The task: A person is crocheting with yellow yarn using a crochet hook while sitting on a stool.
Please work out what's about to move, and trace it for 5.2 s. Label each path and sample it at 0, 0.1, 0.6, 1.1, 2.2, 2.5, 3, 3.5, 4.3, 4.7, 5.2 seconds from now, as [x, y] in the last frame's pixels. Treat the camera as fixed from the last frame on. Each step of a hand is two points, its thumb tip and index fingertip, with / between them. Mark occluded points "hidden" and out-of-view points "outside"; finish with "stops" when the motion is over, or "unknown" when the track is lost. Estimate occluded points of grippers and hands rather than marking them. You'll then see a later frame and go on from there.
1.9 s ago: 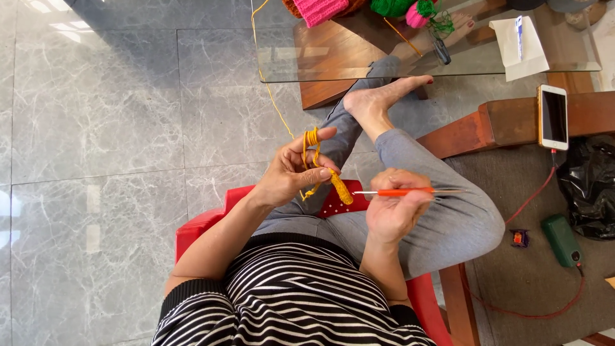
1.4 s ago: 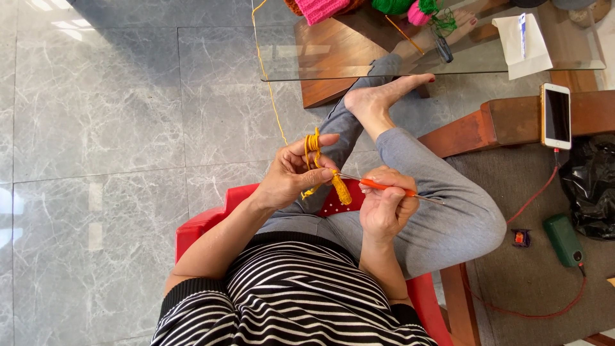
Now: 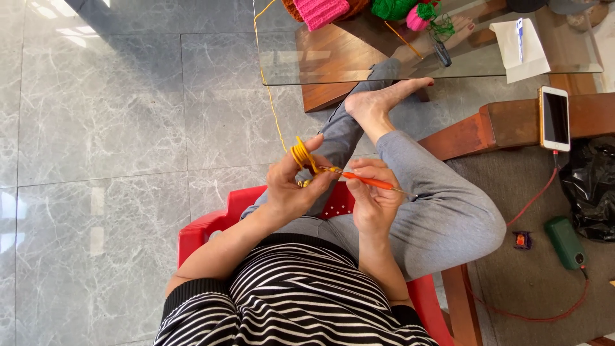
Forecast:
orange-handled crochet hook: [368, 181] [367, 181] [379, 172] [378, 172] [355, 200] [372, 186] [375, 185] [375, 177] [368, 186] [358, 196] [357, 204]
yellow crochet piece with yarn: [329, 171] [335, 163] [360, 158] [357, 159] [361, 157] [350, 161] [335, 171] [337, 171] [339, 168] [348, 162] [351, 166]
left hand: [334, 174]/[317, 136] [332, 172]/[320, 143] [315, 158]/[288, 104] [301, 165]/[320, 157] [340, 174]/[315, 119] [339, 183]/[335, 129] [331, 199]/[333, 129] [325, 190]/[332, 139] [323, 181]/[327, 142] [320, 164]/[315, 135] [333, 174]/[321, 126]
right hand: [351, 177]/[357, 174] [351, 178]/[357, 176] [373, 170]/[371, 166] [374, 171]/[369, 168] [339, 178]/[346, 176] [368, 187]/[367, 182] [367, 185]/[365, 180] [368, 179]/[362, 177] [344, 182]/[345, 181] [334, 180]/[337, 174] [332, 186]/[338, 180]

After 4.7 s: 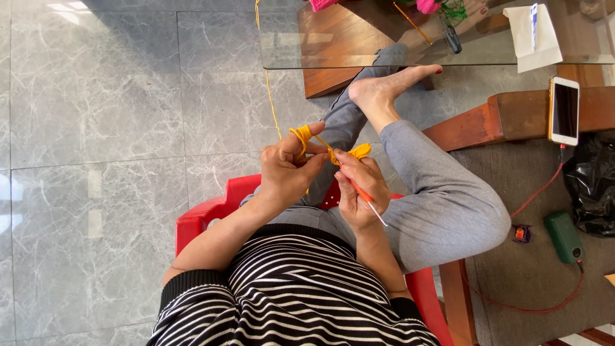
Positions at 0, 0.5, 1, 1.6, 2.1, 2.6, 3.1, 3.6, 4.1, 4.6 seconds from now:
orange-handled crochet hook: [361, 191] [360, 199] [368, 191] [367, 170] [366, 171] [352, 193] [350, 195] [350, 196] [373, 195] [381, 187]
yellow crochet piece with yarn: [352, 155] [355, 160] [349, 160] [343, 158] [335, 158] [335, 161] [334, 167] [335, 169] [332, 170] [326, 190]
left hand: [322, 156]/[318, 126] [336, 167]/[324, 116] [328, 164]/[324, 121] [335, 173]/[336, 139] [338, 169]/[332, 130] [341, 177]/[334, 126] [336, 179]/[330, 129] [340, 180]/[336, 138] [335, 175]/[334, 144] [327, 189]/[330, 175]
right hand: [338, 174]/[341, 167] [334, 180]/[341, 173] [350, 179]/[358, 175] [354, 166]/[360, 164] [352, 170]/[356, 164] [334, 184]/[342, 183] [332, 188]/[339, 188] [332, 187]/[339, 188] [361, 189]/[363, 183] [372, 184]/[372, 183]

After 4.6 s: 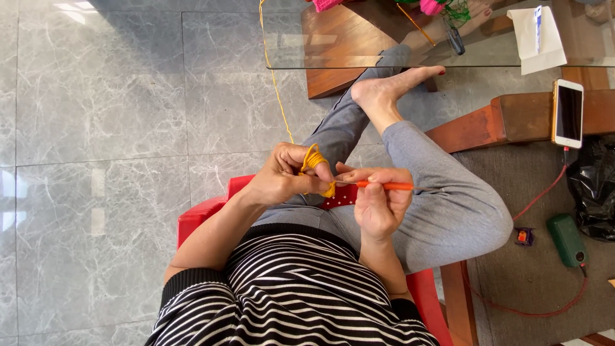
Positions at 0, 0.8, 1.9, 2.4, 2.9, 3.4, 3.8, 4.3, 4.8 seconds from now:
orange-handled crochet hook: [384, 185] [373, 176] [360, 188] [373, 200] [377, 203] [370, 204] [375, 201] [378, 209] [380, 200]
yellow crochet piece with yarn: [329, 188] [340, 174] [336, 175] [336, 172] [333, 177] [340, 178] [339, 178] [333, 178] [318, 189]
left hand: [330, 187]/[333, 173] [342, 185]/[311, 95] [338, 179]/[314, 100] [337, 180]/[307, 100] [334, 179]/[323, 113] [343, 184]/[307, 106] [340, 185]/[306, 101] [333, 181]/[319, 113] [322, 186]/[338, 144]
right hand: [375, 183]/[375, 181] [362, 174]/[364, 172] [349, 187]/[351, 181] [360, 195]/[364, 189] [366, 200]/[371, 195] [356, 198]/[363, 194] [364, 200]/[370, 193] [368, 206]/[373, 200] [367, 200]/[371, 195]

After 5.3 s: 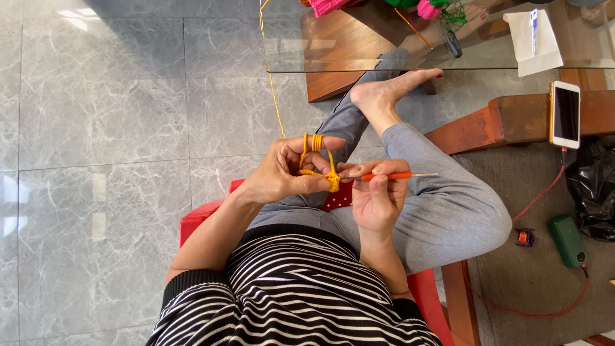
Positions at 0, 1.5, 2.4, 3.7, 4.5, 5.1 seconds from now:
orange-handled crochet hook: [386, 176] [378, 180] [373, 184] [370, 182] [373, 181] [376, 176]
yellow crochet piece with yarn: [332, 182] [333, 199] [337, 181] [325, 213] [313, 207] [331, 195]
left hand: [330, 190]/[340, 141] [329, 188]/[343, 147] [341, 190]/[341, 146] [319, 197]/[337, 163] [319, 197]/[339, 167] [330, 191]/[339, 164]
right hand: [383, 176]/[379, 172] [369, 183]/[368, 177] [363, 186]/[364, 181] [363, 189]/[366, 182] [360, 189]/[366, 183] [366, 183]/[371, 176]

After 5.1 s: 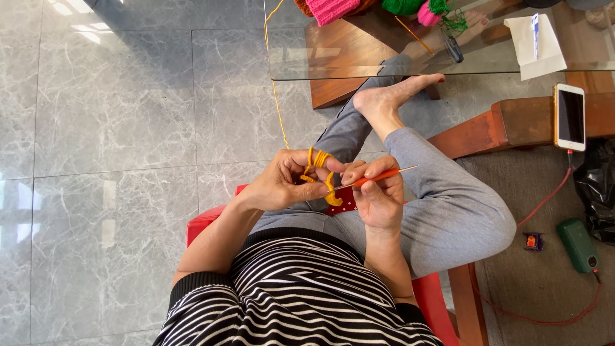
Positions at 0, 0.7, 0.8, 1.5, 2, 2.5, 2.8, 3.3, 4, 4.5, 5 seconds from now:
orange-handled crochet hook: [376, 178] [374, 176] [375, 176] [372, 178] [383, 175] [382, 188] [388, 179] [390, 178] [387, 179] [385, 191] [381, 195]
yellow crochet piece with yarn: [332, 197] [345, 178] [345, 178] [341, 176] [338, 173] [330, 169] [335, 172] [339, 179] [340, 181] [338, 172] [334, 161]
left hand: [331, 193]/[339, 166] [350, 186]/[334, 132] [348, 186]/[336, 136] [347, 183]/[326, 125] [339, 172]/[335, 135] [333, 167]/[327, 134] [334, 167]/[329, 136] [339, 172]/[336, 149] [341, 176]/[337, 157] [334, 170]/[328, 149] [335, 164]/[332, 149]
right hand: [366, 185]/[372, 178] [364, 178]/[366, 173] [366, 176]/[367, 173] [361, 177]/[362, 175] [373, 172]/[373, 168] [363, 179]/[366, 177] [376, 174]/[376, 171] [380, 175]/[381, 172] [375, 177]/[375, 174] [370, 184]/[371, 181] [365, 190]/[367, 186]

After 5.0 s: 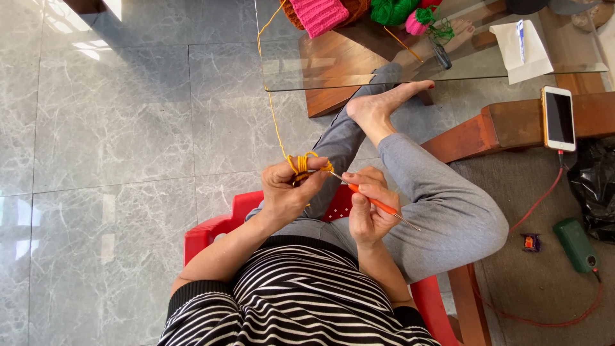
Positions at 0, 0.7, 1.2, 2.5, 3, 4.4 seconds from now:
orange-handled crochet hook: [373, 200] [373, 198] [375, 196] [361, 201] [365, 179] [376, 194]
yellow crochet piece with yarn: [327, 168] [328, 171] [333, 180] [333, 189] [337, 178] [334, 188]
left hand: [328, 170]/[324, 156] [328, 174]/[326, 161] [332, 180]/[327, 162] [338, 188]/[334, 158] [339, 186]/[331, 150] [331, 173]/[330, 161]
right hand: [357, 195]/[360, 191] [355, 193]/[358, 189] [361, 191]/[361, 188] [344, 195]/[343, 189] [357, 180]/[355, 174] [365, 190]/[363, 184]

